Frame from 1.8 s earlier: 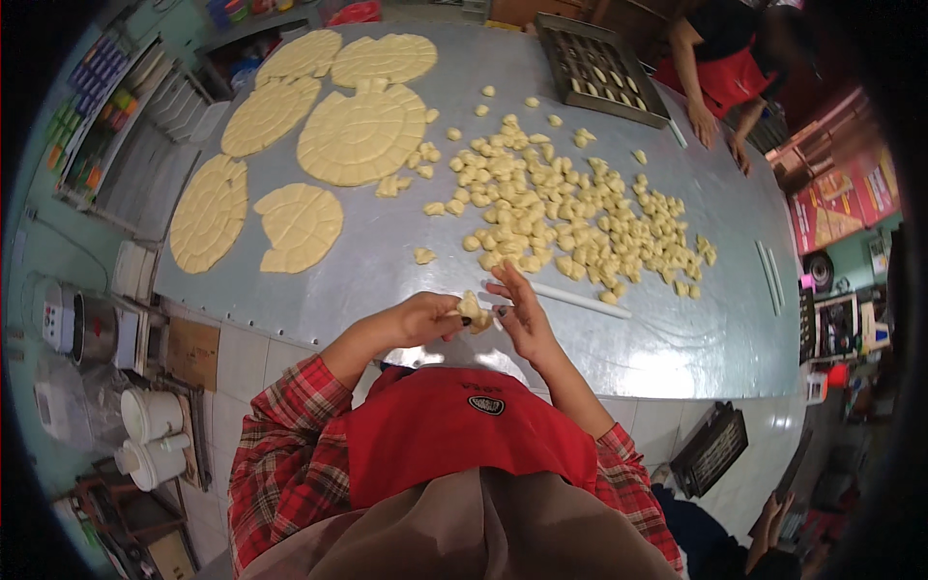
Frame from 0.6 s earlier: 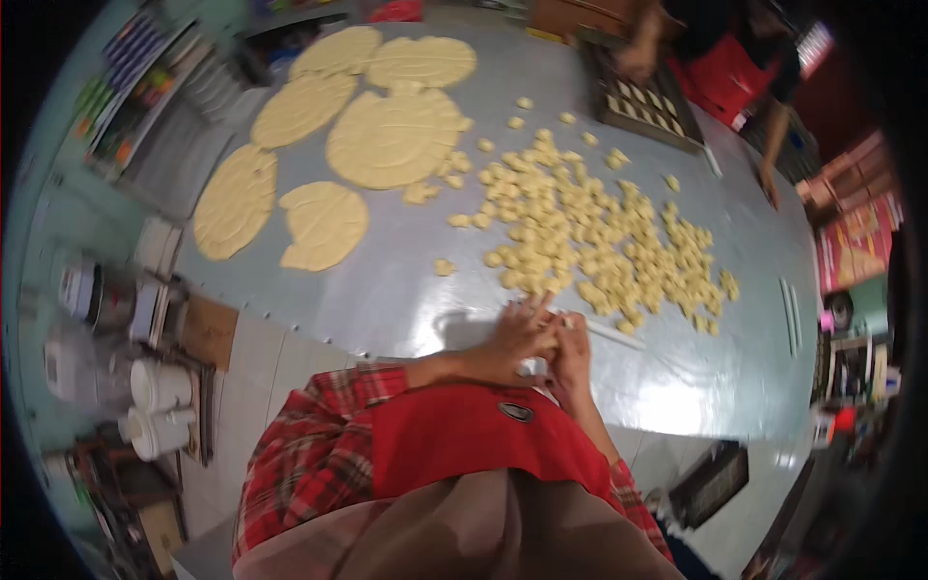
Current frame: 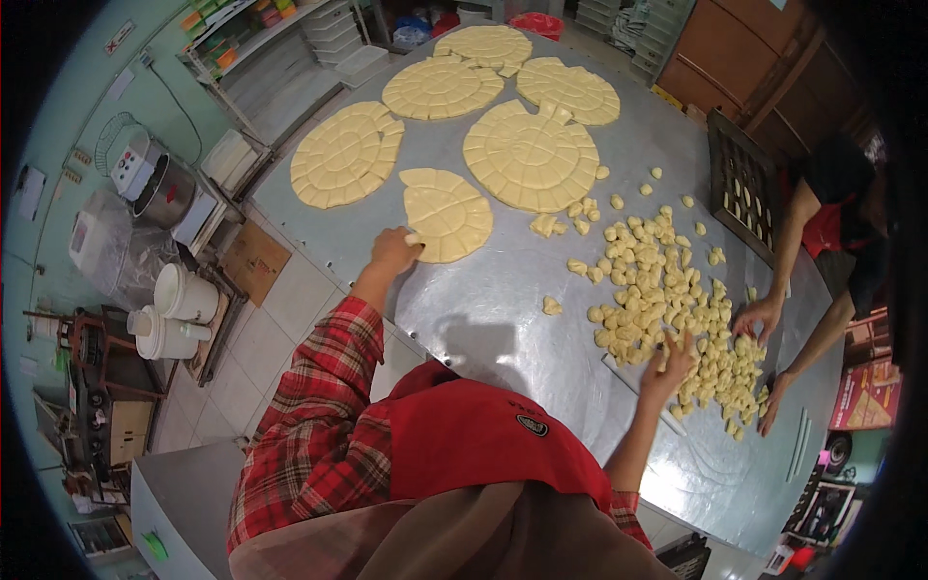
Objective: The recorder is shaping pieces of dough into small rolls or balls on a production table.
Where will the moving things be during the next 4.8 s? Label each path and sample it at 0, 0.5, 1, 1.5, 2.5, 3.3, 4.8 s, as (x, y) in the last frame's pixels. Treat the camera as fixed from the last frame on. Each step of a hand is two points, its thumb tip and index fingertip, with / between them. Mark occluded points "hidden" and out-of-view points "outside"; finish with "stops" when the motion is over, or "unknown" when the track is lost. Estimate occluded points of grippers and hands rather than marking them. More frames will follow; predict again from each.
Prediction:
small dough piece: (419, 244) (410, 278) (552, 400) (622, 405) (709, 405) hidden hidden
small dough piece: hidden (428, 252) (428, 252) (428, 252) (428, 252) (393, 303) hidden
left hand: (415, 249)/(403, 233) (412, 292)/(418, 278) (538, 386)/(529, 398) (608, 403)/(600, 417) (495, 276)/(490, 262) (397, 308)/(402, 305) (454, 251)/(438, 245)
right hand: (660, 352)/(668, 333) (534, 346)/(524, 321) (542, 402)/(550, 388) (609, 420)/(629, 400) (714, 410)/(716, 391) (534, 355)/(523, 334) (675, 375)/(687, 357)

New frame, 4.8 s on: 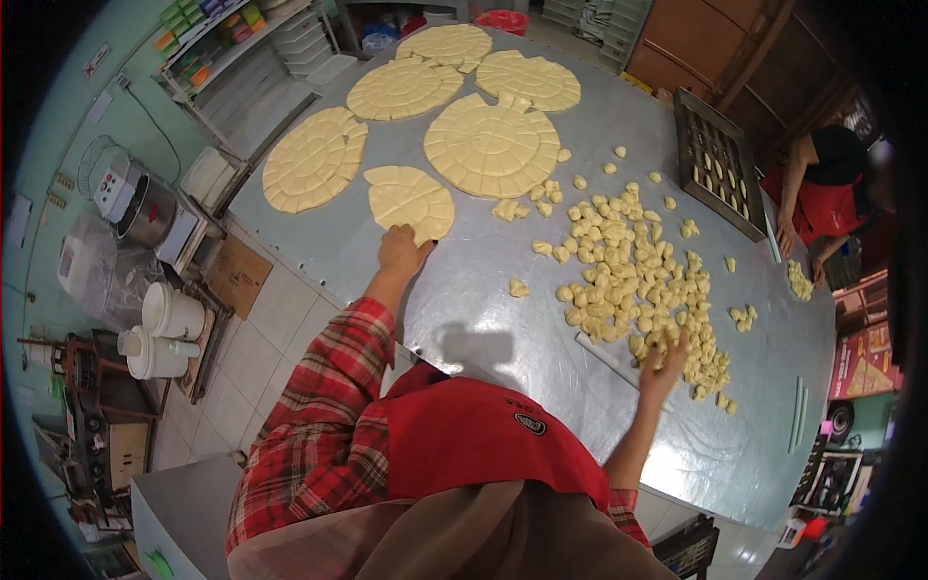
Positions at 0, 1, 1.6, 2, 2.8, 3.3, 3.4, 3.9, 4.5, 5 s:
small dough piece: (418, 235) (530, 381) (599, 391) hidden hidden hidden hidden hidden hidden hidden
small dough piece: hidden (398, 186) (398, 186) (377, 179) (372, 139) (403, 171) (413, 181) (497, 272) hidden hidden
small dough piece: hidden hidden hidden hidden hidden (379, 197) (379, 197) (379, 197) (383, 198) (391, 212)
left hand: (421, 243)/(405, 239) (519, 357)/(517, 370) (586, 411)/(607, 358) (375, 198)/(373, 194) (383, 150)/(382, 150) (415, 228)/(407, 239) (415, 239)/(407, 250) (492, 310)/(514, 284) (388, 202)/(373, 188) (392, 220)/(387, 216)
right hand: (654, 349)/(664, 330) (530, 395)/(527, 387) (609, 389)/(604, 370) (687, 383)/(701, 368) (464, 290)/(457, 270) (408, 233)/(413, 197) (414, 245)/(419, 219) (517, 301)/(511, 284) (693, 352)/(716, 332) (410, 240)/(403, 217)

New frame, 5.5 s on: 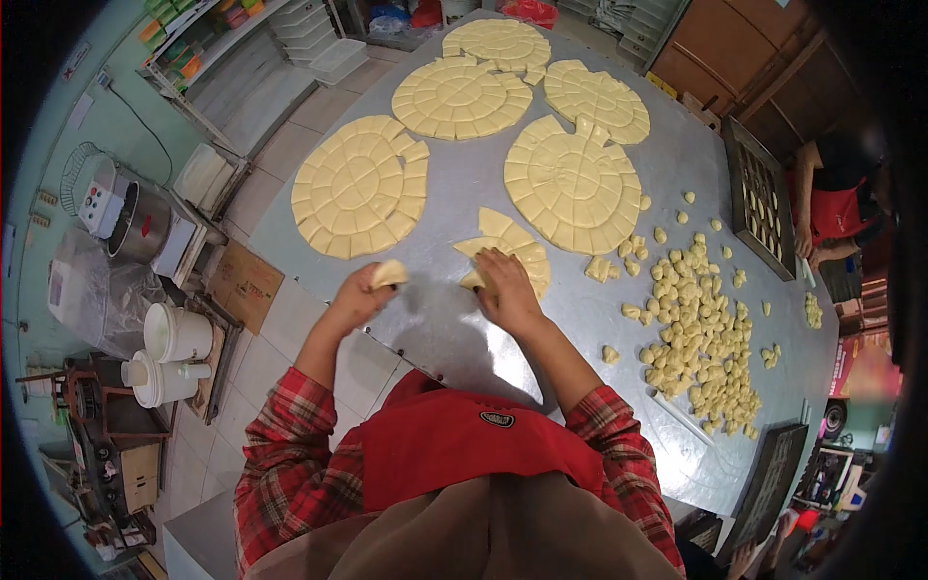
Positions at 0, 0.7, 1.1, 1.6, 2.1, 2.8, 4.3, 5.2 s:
small dough piece: (389, 274) (577, 415) (652, 407) hidden hidden hidden hidden hidden
small dough piece: hidden (496, 290) (496, 290) (488, 279) (408, 306) (559, 387) hidden hidden
left hand: (389, 285)/(391, 272) (532, 314)/(539, 322) (609, 408)/(641, 364) (491, 287)/(466, 263) (399, 314)/(408, 304) (545, 377)/(541, 384) (456, 252)/(446, 252) (505, 247)/(500, 241)
right hand: (478, 299)/(475, 261) (572, 412)/(570, 408) (677, 394)/(667, 384) (665, 344)/(684, 323) (536, 377)/(531, 356) (554, 403)/(558, 395) (608, 411)/(607, 402) (548, 315)/(542, 293)

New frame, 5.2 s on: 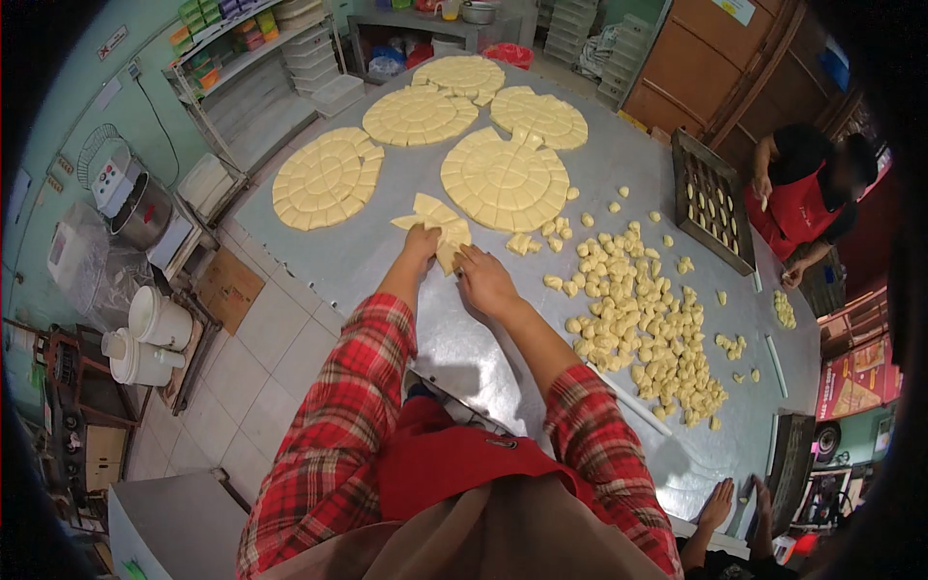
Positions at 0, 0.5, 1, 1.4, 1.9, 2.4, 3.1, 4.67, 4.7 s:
small dough piece: (439, 236) (357, 281) (483, 361) (568, 399) (734, 331) hidden hidden hidden hidden
small dough piece: (406, 222) (406, 222) (406, 222) (406, 222) (406, 222) (410, 227) (501, 366) hidden hidden
small dough piece: hidden (418, 204) (418, 204) (418, 204) (418, 204) (418, 204) (418, 204) (471, 350) (478, 358)
left hand: (436, 230)/(434, 228) (377, 295)/(383, 291) (466, 355)/(462, 366) (545, 396)/(563, 373) (445, 247)/(435, 218) (408, 240)/(397, 226) (500, 368)/(489, 379) (459, 347)/(467, 349) (468, 352)/(476, 355)
right hand: (464, 279)/(459, 260) (430, 293)/(426, 259) (484, 384)/(484, 374) (562, 384)/(549, 376) (725, 340)/(724, 333) (606, 326)/(611, 300) (501, 383)/(504, 371) (527, 373)/(520, 339) (522, 374)/(514, 339)

